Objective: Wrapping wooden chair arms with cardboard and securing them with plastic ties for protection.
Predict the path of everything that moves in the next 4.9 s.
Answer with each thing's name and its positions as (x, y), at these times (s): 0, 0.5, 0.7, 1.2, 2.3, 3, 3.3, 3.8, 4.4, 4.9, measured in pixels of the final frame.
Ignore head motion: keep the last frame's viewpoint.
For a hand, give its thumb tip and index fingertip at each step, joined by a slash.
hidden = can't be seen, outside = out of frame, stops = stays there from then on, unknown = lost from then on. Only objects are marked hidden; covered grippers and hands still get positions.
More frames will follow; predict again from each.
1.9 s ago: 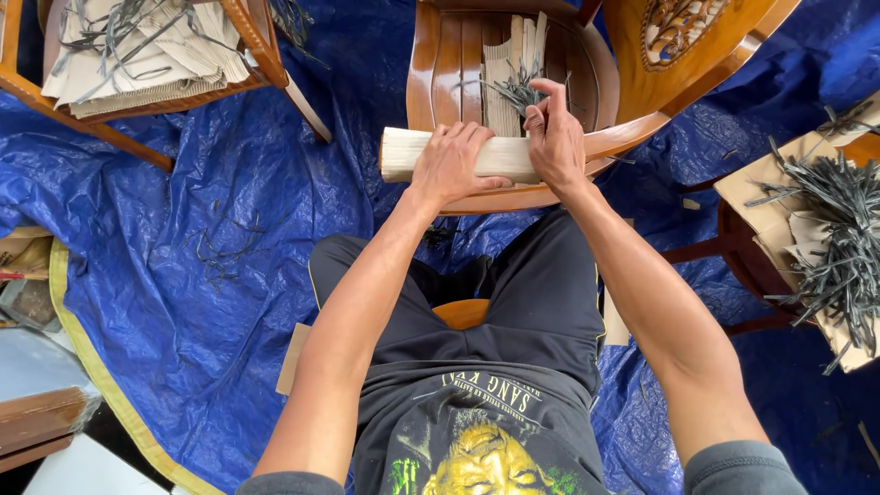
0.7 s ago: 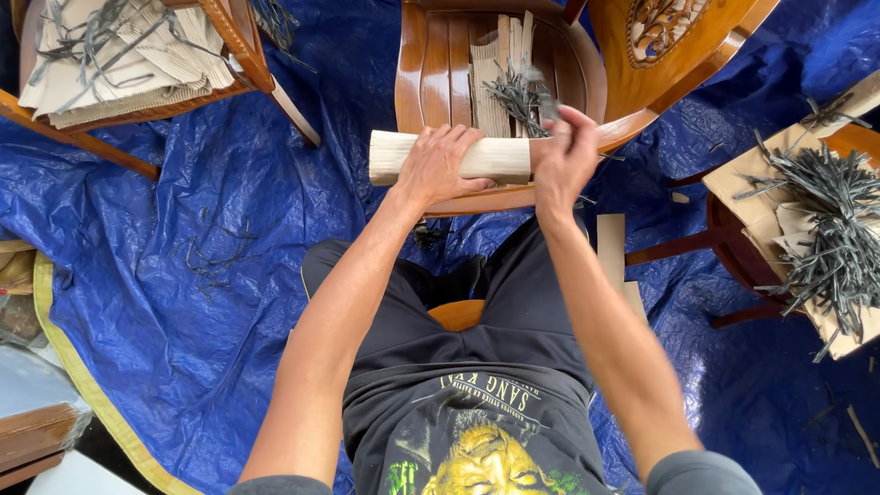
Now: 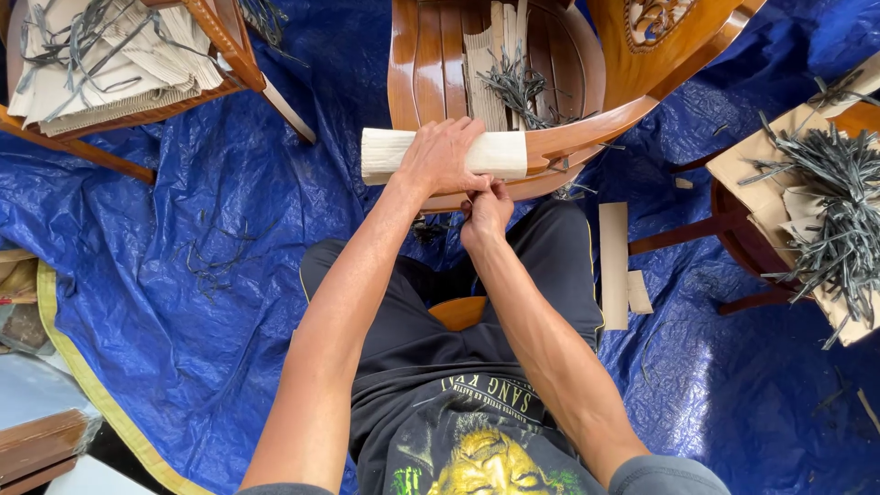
grey plastic tie: (484, 190) (499, 195) (482, 197) (464, 190) (495, 192) (498, 148) (493, 142) (491, 141) (489, 146) (493, 150)
left hand: (487, 181)/(474, 141) (482, 190)/(482, 138) (488, 187)/(490, 135) (486, 188)/(482, 142) (493, 117)/(491, 94) (495, 122)/(495, 117) (492, 124)/(490, 116) (487, 133)/(488, 130) (497, 157)/(483, 119) (489, 157)/(486, 135)
right hand: (487, 173)/(483, 179) (508, 171)/(507, 177) (494, 170)/(491, 173) (468, 170)/(470, 174) (501, 199)/(501, 201) (500, 161)/(496, 155) (490, 144)/(499, 149) (495, 120)/(497, 128) (494, 141)/(501, 148) (498, 162)/(502, 157)

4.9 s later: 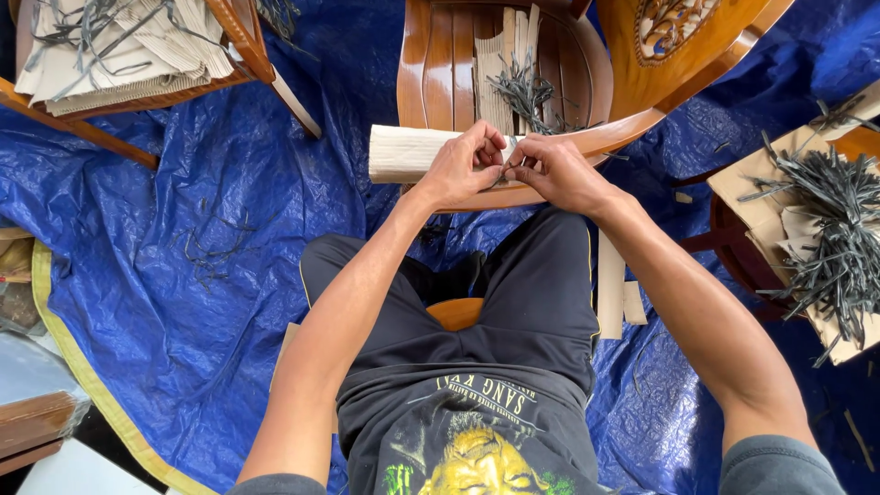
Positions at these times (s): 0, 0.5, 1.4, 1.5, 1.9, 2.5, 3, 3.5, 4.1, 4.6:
left hand: (502, 169)/(499, 148) (504, 170)/(503, 163) (500, 195)/(490, 191) (496, 201)/(489, 198) (496, 210)/(490, 212) (506, 202)/(499, 205) (505, 175)/(503, 175) stops
right hand: (510, 175)/(515, 170) (517, 174)/(518, 165) (518, 154)/(523, 153) (517, 148)/(524, 149) (533, 145)/(547, 142) (505, 201)/(506, 190) (502, 199)/(504, 192) (511, 198)/(510, 193) (516, 186)/(519, 190) (504, 188)/(501, 187)

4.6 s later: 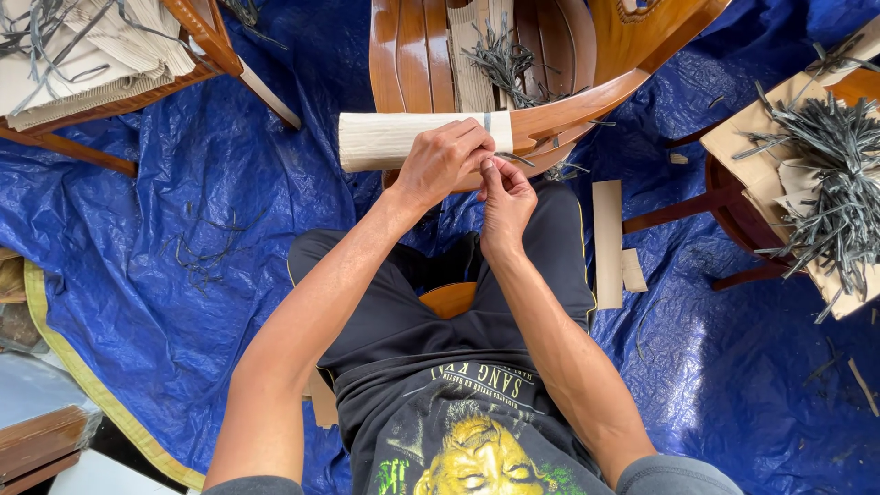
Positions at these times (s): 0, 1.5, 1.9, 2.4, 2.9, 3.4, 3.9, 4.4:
bundle of grey plastic ties: (502, 62) (502, 62) (502, 62) (503, 68) (457, 39) (455, 63) (451, 71) (467, 53)
left hand: (489, 152)/(481, 150) (470, 137)/(468, 129) (430, 90)/(417, 81) (429, 96)/(417, 98) (416, 55)/(406, 49) (393, 34)/(411, 51) (411, 39)/(418, 54) (370, 40)/(385, 43)
right hand: (490, 160)/(487, 160) (504, 178)/(503, 187) (546, 35)/(553, 41) (496, 107)/(506, 100) (488, 70)/(504, 8) (484, 82)/(493, 65) (481, 85)/(483, 67) (494, 73)/(501, 59)

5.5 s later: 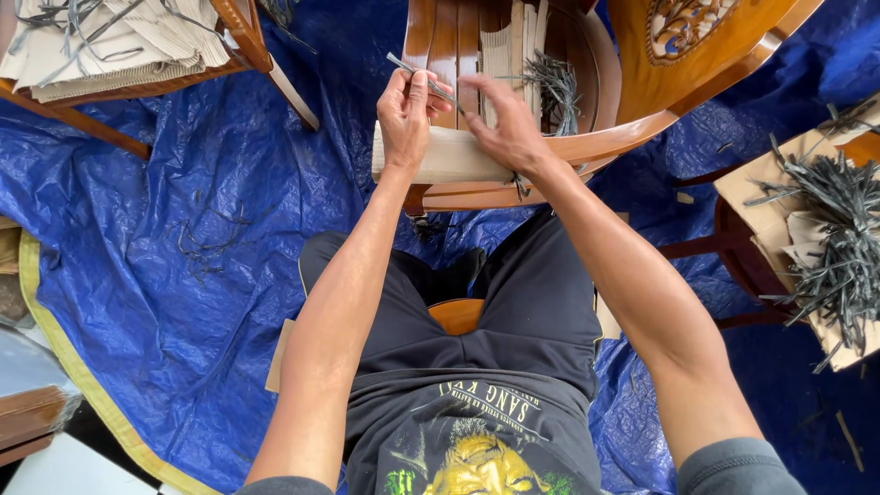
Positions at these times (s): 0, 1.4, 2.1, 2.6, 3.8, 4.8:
grey plastic tie: (430, 85) (478, 195) (477, 192) (483, 185) (481, 145) (474, 157)
left hand: (417, 70)/(429, 81) (504, 173)/(479, 138) (495, 122)/(486, 131) (494, 133)/(485, 135) (498, 157)/(496, 152) (469, 164)/(458, 166)
right hand: (473, 111)/(471, 72) (483, 184)/(483, 184) (479, 182)/(480, 189) (488, 190)/(474, 199) (504, 156)/(496, 143) (488, 157)/(490, 155)

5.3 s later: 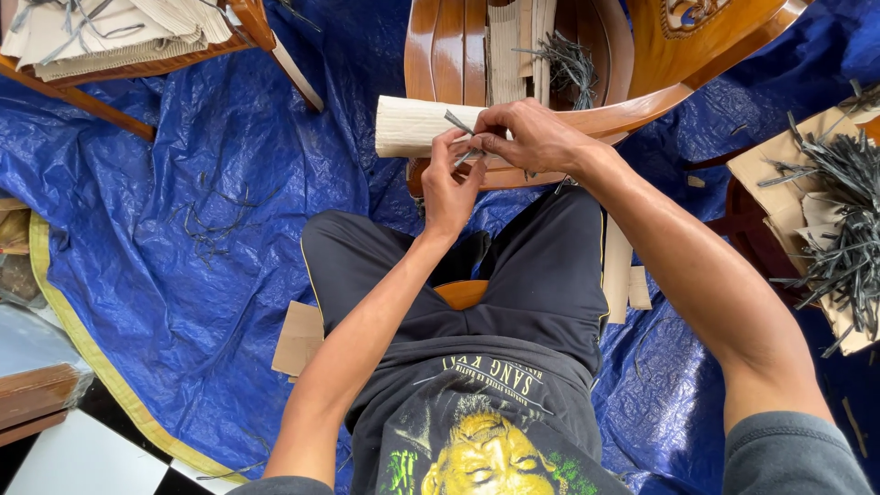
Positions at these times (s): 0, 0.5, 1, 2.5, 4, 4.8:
grey plastic tie: (469, 138) (481, 153) (486, 141) (489, 134) (484, 120) (494, 123)
left hand: (483, 157)/(462, 133) (478, 147)/(469, 134) (477, 150)/(469, 150) (477, 152)/(478, 160) (480, 152)/(479, 164) (484, 142)/(469, 138)
right hand: (475, 142)/(481, 135) (485, 156)/(487, 140) (493, 150)/(490, 139) (500, 105)/(503, 113) (492, 128)/(500, 122) (490, 131)/(492, 128)

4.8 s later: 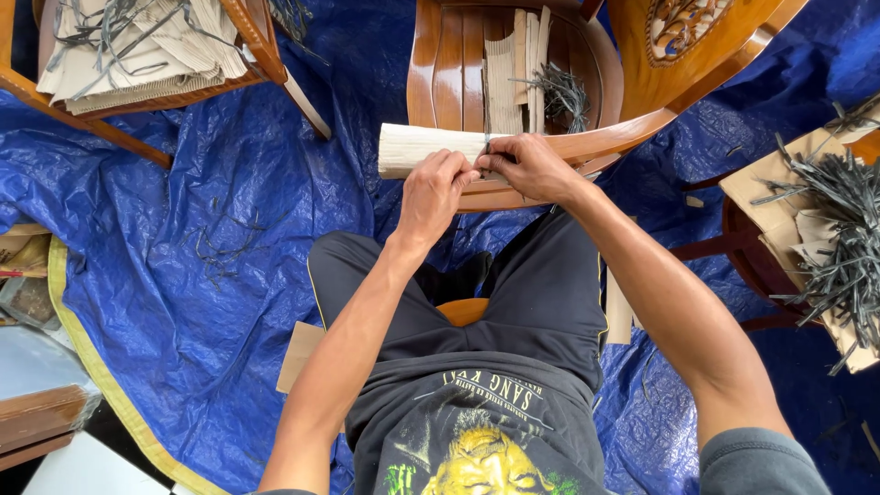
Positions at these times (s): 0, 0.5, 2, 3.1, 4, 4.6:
bundle of grey plastic ties: (561, 94) (561, 94) (561, 94) (561, 94) (541, 85) (458, 59)
left hand: (476, 172)/(462, 169) (473, 169)/(478, 144) (474, 164)/(479, 156) (457, 165)/(456, 159) (438, 115)/(432, 115) (441, 115)/(435, 116)
right hand: (482, 162)/(484, 159) (480, 167)/(486, 169) (483, 170)/(490, 163) (534, 99)/(544, 102) (538, 108)/(556, 109) (510, 104)/(522, 78)

